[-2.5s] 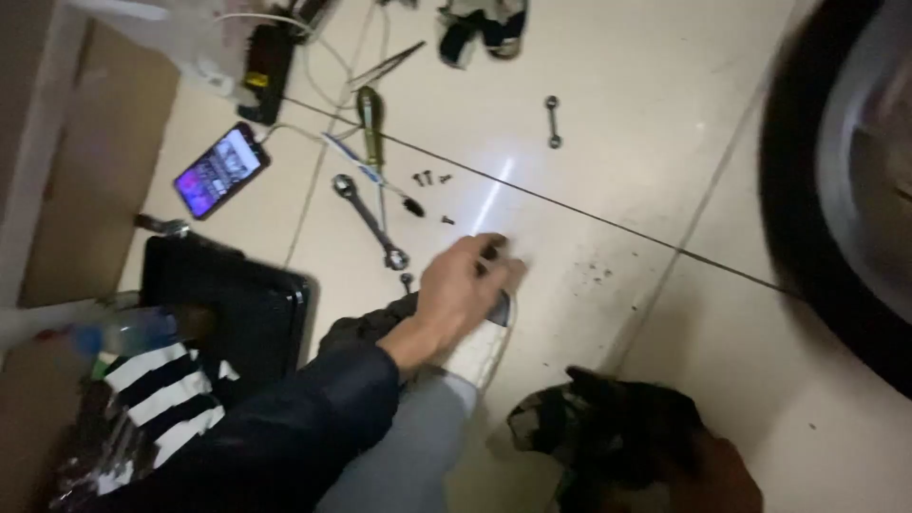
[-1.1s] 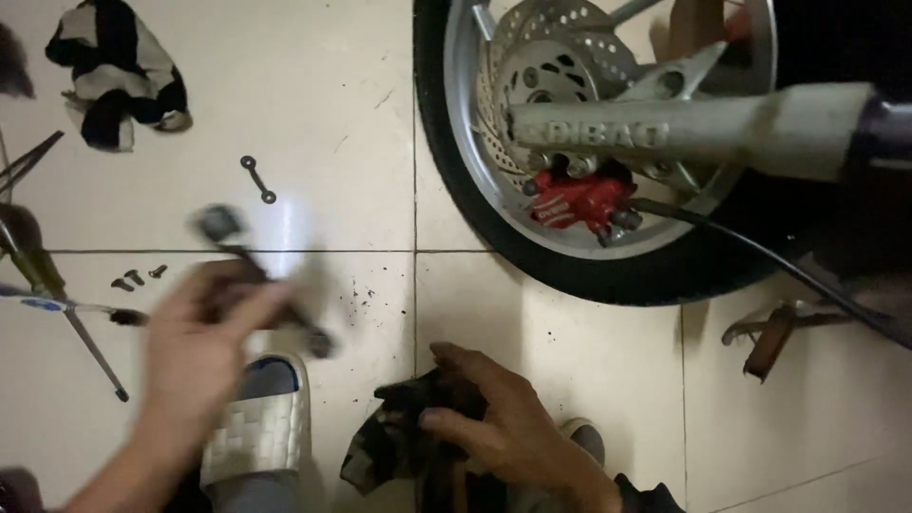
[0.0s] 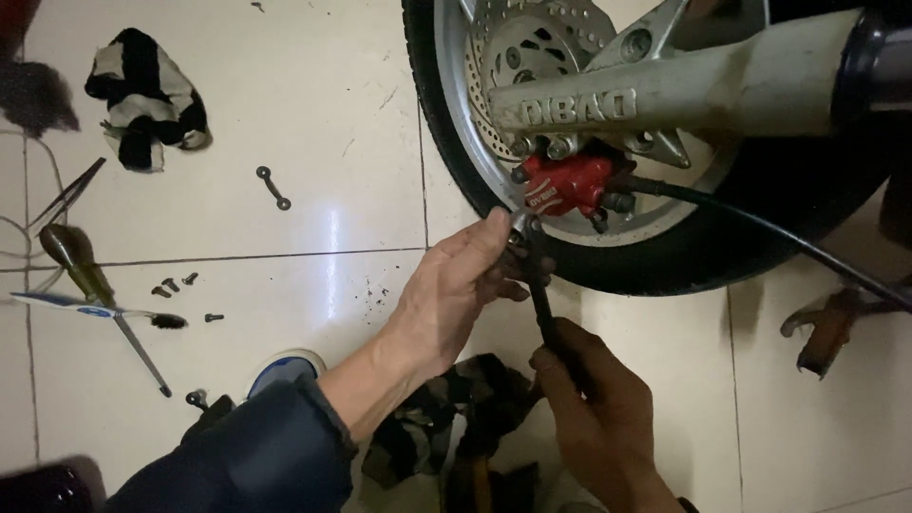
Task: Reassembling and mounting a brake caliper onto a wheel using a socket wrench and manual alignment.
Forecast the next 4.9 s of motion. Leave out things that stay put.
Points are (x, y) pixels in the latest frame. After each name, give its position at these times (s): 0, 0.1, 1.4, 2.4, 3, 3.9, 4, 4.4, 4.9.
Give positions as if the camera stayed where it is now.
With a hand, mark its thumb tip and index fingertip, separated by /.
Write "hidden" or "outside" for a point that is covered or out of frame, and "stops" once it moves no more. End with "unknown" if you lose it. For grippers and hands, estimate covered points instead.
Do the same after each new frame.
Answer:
double-ended swivel socket wrench: (546, 316) (548, 309) (556, 257) (498, 321) (448, 280) (467, 306) (475, 305) (477, 300) (483, 288)
left hand: (499, 216)/(535, 251) (503, 210)/(541, 250) (546, 160)/(534, 197) (521, 343)/(521, 337) (473, 243)/(481, 230) (492, 201)/(496, 223) (491, 199)/(501, 230) (486, 210)/(487, 213) (488, 189)/(511, 203)
right hand: (543, 359)/(543, 332) (549, 355)/(551, 323) (539, 315)/(554, 273) (523, 316)/(543, 268) (467, 332)/(445, 318) (451, 348)/(447, 346) (459, 343)/(447, 334) (474, 334)/(442, 317) (470, 328)/(462, 308)

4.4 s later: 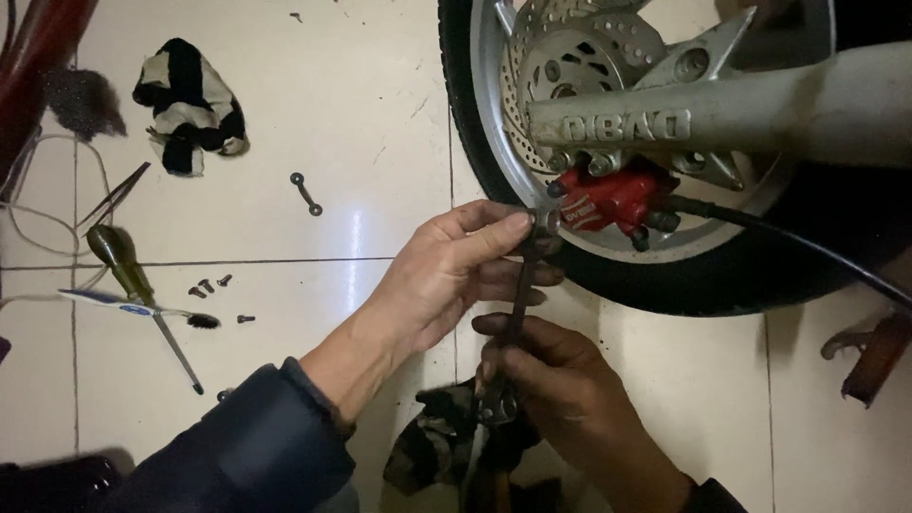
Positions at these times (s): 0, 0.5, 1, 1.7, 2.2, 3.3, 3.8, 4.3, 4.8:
double-ended swivel socket wrench: (516, 316) (522, 304) (522, 298) (508, 240) (509, 244) (521, 262) (543, 261) (528, 254) (493, 227)
left hand: (524, 224)/(525, 226) (529, 204)/(549, 217) (549, 231)/(550, 209) (590, 172)/(579, 203) (583, 173)/(583, 195) (585, 155)/(581, 185) (578, 149)/(595, 198) (600, 157)/(571, 202) (555, 192)/(533, 231)
right hand: (507, 347)/(474, 329) (502, 341)/(493, 319) (502, 335)/(491, 298) (517, 334)/(497, 319) (524, 323)/(500, 310) (523, 326)/(489, 313) (508, 332)/(495, 327) (477, 315)/(466, 308) (442, 272)/(422, 230)

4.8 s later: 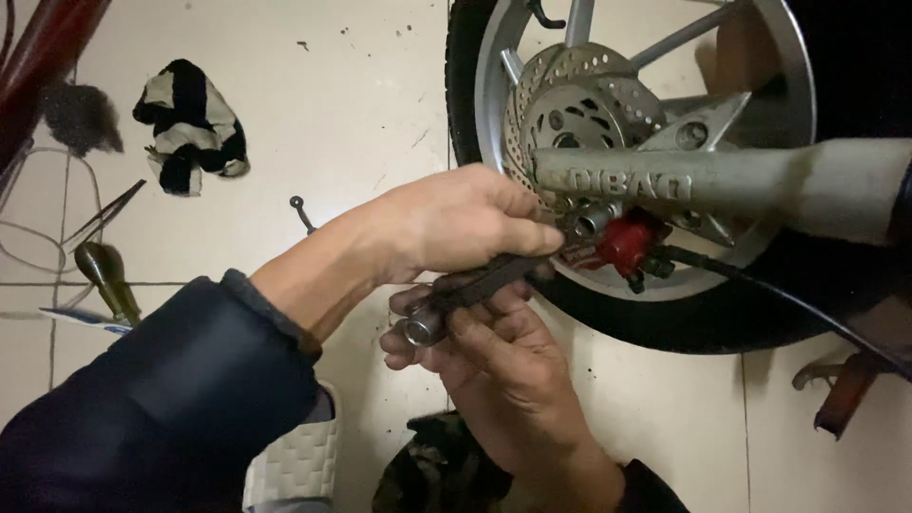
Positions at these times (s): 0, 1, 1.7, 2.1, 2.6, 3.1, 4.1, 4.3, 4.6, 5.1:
double-ended swivel socket wrench: (506, 272) (502, 277) (500, 261) (489, 270) (495, 267) (499, 256) (498, 267) (498, 265) (499, 262) (453, 277)
left hand: (563, 241)/(542, 275) (471, 319)/(485, 356) (420, 282)/(457, 240) (473, 284)/(471, 324) (478, 271)/(486, 325) (438, 264)/(443, 294) (514, 294)/(476, 330) (495, 282)/(478, 332) (467, 281)/(448, 298) (448, 280)/(461, 266)
right hand: (460, 316)/(439, 273) (458, 304)/(491, 327) (536, 220)/(499, 263) (534, 225)/(498, 243) (535, 224)/(507, 245) (550, 224)/(510, 228) (547, 228)/(545, 259) (545, 223)/(534, 252) (552, 227)/(527, 239) (492, 244)/(475, 265)

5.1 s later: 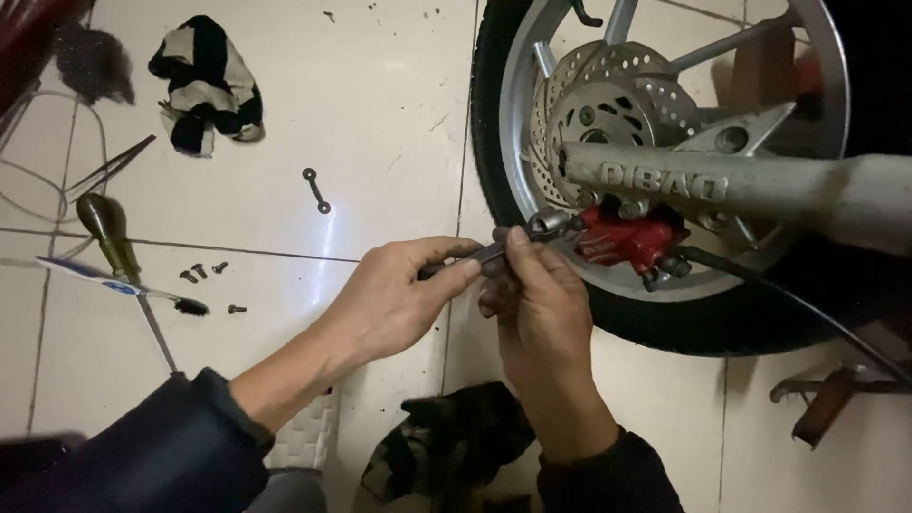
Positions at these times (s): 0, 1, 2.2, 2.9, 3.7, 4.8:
double-ended swivel socket wrench: (475, 258) (516, 244) (511, 242) (515, 239) (455, 273) (486, 357)
left hand: (473, 259)/(482, 248) (512, 242)/(503, 270) (505, 237)/(508, 287) (512, 244)/(486, 290) (458, 280)/(444, 320) (484, 372)/(494, 392)
right hand: (516, 228)/(496, 248) (564, 211)/(533, 224) (543, 208)/(528, 240) (538, 203)/(518, 227) (515, 272)/(494, 270) (554, 409)/(561, 353)

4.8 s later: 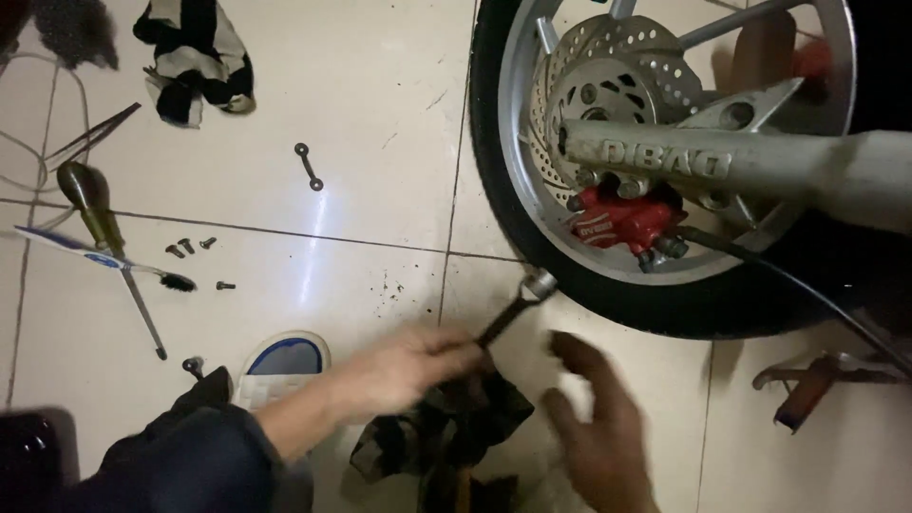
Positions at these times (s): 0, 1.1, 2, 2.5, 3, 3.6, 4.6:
double-ended swivel socket wrench: (482, 339) (580, 313) (602, 263) (594, 269) (572, 253) (567, 249) (612, 300)
left hand: (480, 354)/(489, 374) (553, 250)/(574, 238) (557, 174)/(563, 185) (570, 183)/(567, 184) (577, 179)/(567, 176) (574, 179)/(563, 163) (624, 223)/(614, 214)
right hand: (548, 392)/(556, 337) (570, 342)/(578, 316) (610, 304)/(617, 257) (587, 304)/(594, 323) (567, 270)/(551, 306) (552, 270)/(545, 294) (598, 356)/(610, 311)

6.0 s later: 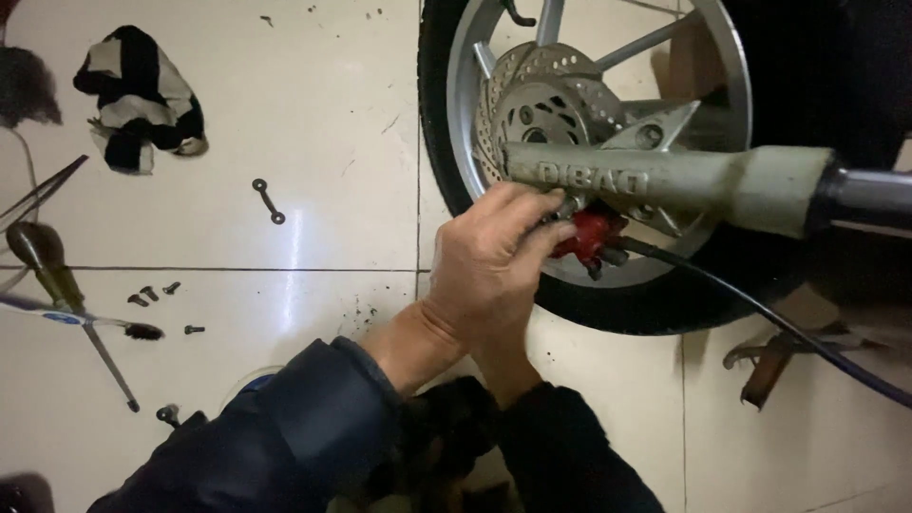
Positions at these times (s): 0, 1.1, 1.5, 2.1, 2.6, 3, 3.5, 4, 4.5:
double-ended swivel socket wrench: (524, 264) (535, 286) (541, 280) (536, 283) (535, 285) (536, 286) (554, 292) (552, 281) (537, 280)
left hand: (574, 220)/(567, 202) (566, 217)/(563, 204) (567, 218)/(562, 199) (561, 219)/(556, 208) (559, 214)/(558, 209) (555, 215)/(556, 208) (549, 200)/(548, 201) (560, 204)/(559, 196) (555, 186)/(550, 206)
right hand: (510, 282)/(500, 323) (524, 302)/(511, 346) (512, 303)/(535, 331) (514, 307)/(515, 339) (516, 314)/(503, 343) (515, 315)/(505, 348) (548, 326)/(521, 334) (539, 312)/(521, 346) (497, 296)/(479, 311)

